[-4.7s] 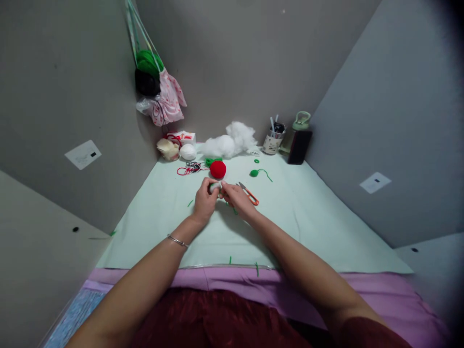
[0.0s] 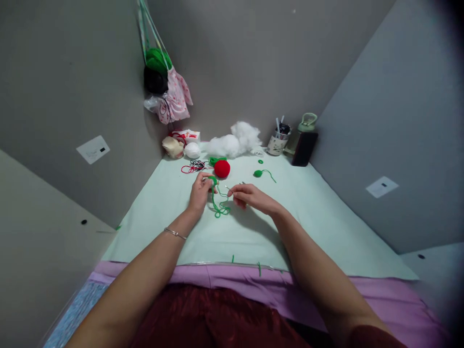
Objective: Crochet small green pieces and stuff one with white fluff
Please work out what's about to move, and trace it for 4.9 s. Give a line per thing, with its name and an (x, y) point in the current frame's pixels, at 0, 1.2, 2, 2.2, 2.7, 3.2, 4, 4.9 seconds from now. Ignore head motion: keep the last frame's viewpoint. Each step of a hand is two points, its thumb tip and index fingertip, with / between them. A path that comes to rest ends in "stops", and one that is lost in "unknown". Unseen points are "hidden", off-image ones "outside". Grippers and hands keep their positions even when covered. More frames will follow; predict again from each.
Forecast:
green crochet piece with white stuffing: (213, 181) (223, 188) (225, 182) (225, 183) (222, 185) (216, 182) (216, 184) (218, 185)
yellow crochet hook: (239, 198) hidden (255, 202) (255, 202) (255, 202) (255, 202) (238, 198) (241, 202)
left hand: (214, 179)/(212, 177) (225, 187)/(222, 185) (225, 182)/(226, 177) (226, 182)/(227, 178) (225, 186)/(225, 180) (219, 182)/(217, 179) (219, 185)/(220, 182) (223, 187)/(219, 182)
right hand: (232, 197)/(229, 198) (222, 189)/(228, 199) (223, 183)/(229, 195) (222, 183)/(229, 195) (221, 187)/(226, 199) (221, 193)/(220, 198) (232, 191)/(229, 194) (226, 189)/(227, 197)

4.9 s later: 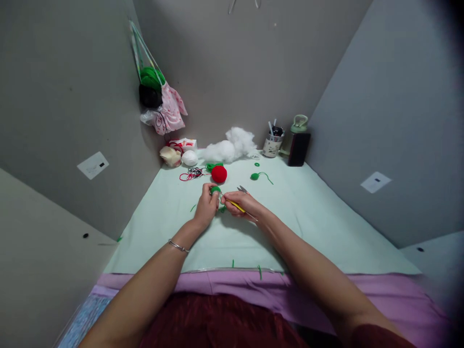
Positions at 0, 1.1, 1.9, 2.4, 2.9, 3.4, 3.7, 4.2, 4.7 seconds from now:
yellow crochet hook: (237, 207) (236, 208) (242, 206) (242, 208) (236, 199) (230, 189) stops
left hand: (220, 193)/(216, 188) (221, 193)/(219, 191) (217, 191)/(216, 188) (216, 193)/(215, 188) (211, 185)/(211, 184) (213, 187)/(213, 185) (218, 189)/(215, 188) (222, 193)/(219, 191) (224, 194)/(220, 189)
right hand: (222, 195)/(224, 203) (222, 196)/(226, 200) (223, 197)/(224, 200) (222, 202)/(221, 206) (237, 196)/(237, 198) (221, 193)/(228, 202) (220, 191)/(226, 192) (221, 193)/(229, 203) (224, 194)/(227, 200)

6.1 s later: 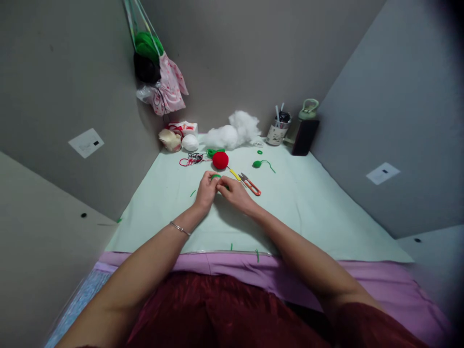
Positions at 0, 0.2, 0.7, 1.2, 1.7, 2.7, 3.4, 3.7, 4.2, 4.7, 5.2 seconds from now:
yellow crochet hook: (235, 175) (235, 175) (235, 175) (235, 175) (234, 172) (238, 186) (233, 186) (235, 188) (239, 191) (243, 189) (245, 185)
right hand: (219, 186)/(220, 190) (218, 179)/(221, 189) (221, 177)/(225, 188) (217, 189)/(213, 191) (232, 175)/(230, 173) (226, 176)/(220, 177) (224, 177)/(218, 182) (223, 182)/(219, 182) (223, 182)/(220, 183) (224, 181)/(221, 183) (226, 178)/(223, 182)

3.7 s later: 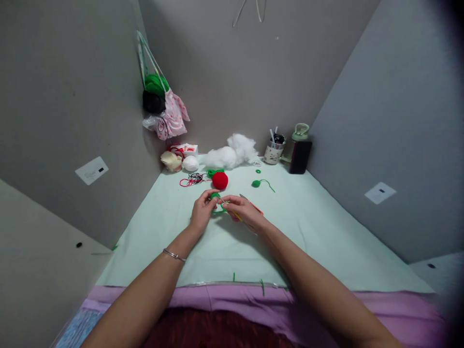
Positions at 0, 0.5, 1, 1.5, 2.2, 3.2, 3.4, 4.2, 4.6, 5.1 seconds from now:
yellow crochet hook: (235, 214) (239, 216) (243, 214) (245, 209) (231, 208) hidden hidden (252, 205) stops
left hand: (219, 199)/(219, 192) (220, 199)/(219, 192) (221, 200)/(220, 193) (220, 199)/(221, 192) (222, 198)/(223, 197) (211, 192)/(212, 187) (219, 194)/(219, 190) (224, 197)/(224, 191) (227, 199)/(227, 195) (223, 199)/(219, 196)
right hand: (223, 205)/(219, 205) (223, 205)/(220, 206) (224, 204)/(221, 206) (226, 201)/(223, 204) (225, 209)/(222, 209) (241, 203)/(237, 201) (221, 207)/(221, 201) (221, 200)/(224, 211) (223, 201)/(228, 210) (222, 204)/(222, 213)

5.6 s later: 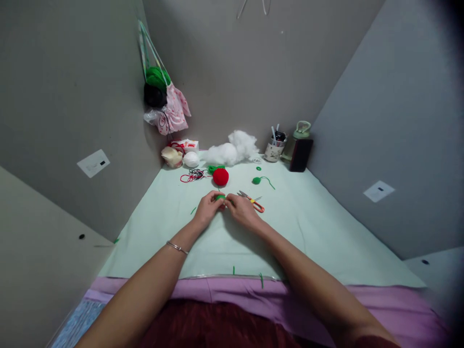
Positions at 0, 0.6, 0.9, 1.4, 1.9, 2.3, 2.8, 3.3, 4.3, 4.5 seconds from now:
green crochet piece with white stuffing: (220, 197) (220, 196) (220, 199) (223, 197) (218, 199) (214, 192) (204, 186) (212, 192) stops
yellow crochet hook: (252, 201) (252, 201) (252, 201) (252, 201) (252, 201) (252, 201) (242, 204) (233, 212) (231, 207) (231, 207)
left hand: (227, 200)/(225, 196) (222, 197)/(222, 195) (222, 197)/(218, 196) (228, 198)/(220, 196) (220, 201)/(219, 197) (216, 192)/(217, 188) (210, 186)/(208, 183) (215, 195)/(214, 189) (220, 194)/(218, 190) (220, 195)/(218, 190)
right hand: (226, 201)/(225, 207) (226, 195)/(229, 201) (229, 194)/(230, 191) (227, 199)/(229, 207) (224, 204)/(224, 210) (224, 201)/(221, 205) (243, 205)/(240, 209) (222, 203)/(218, 207) stops

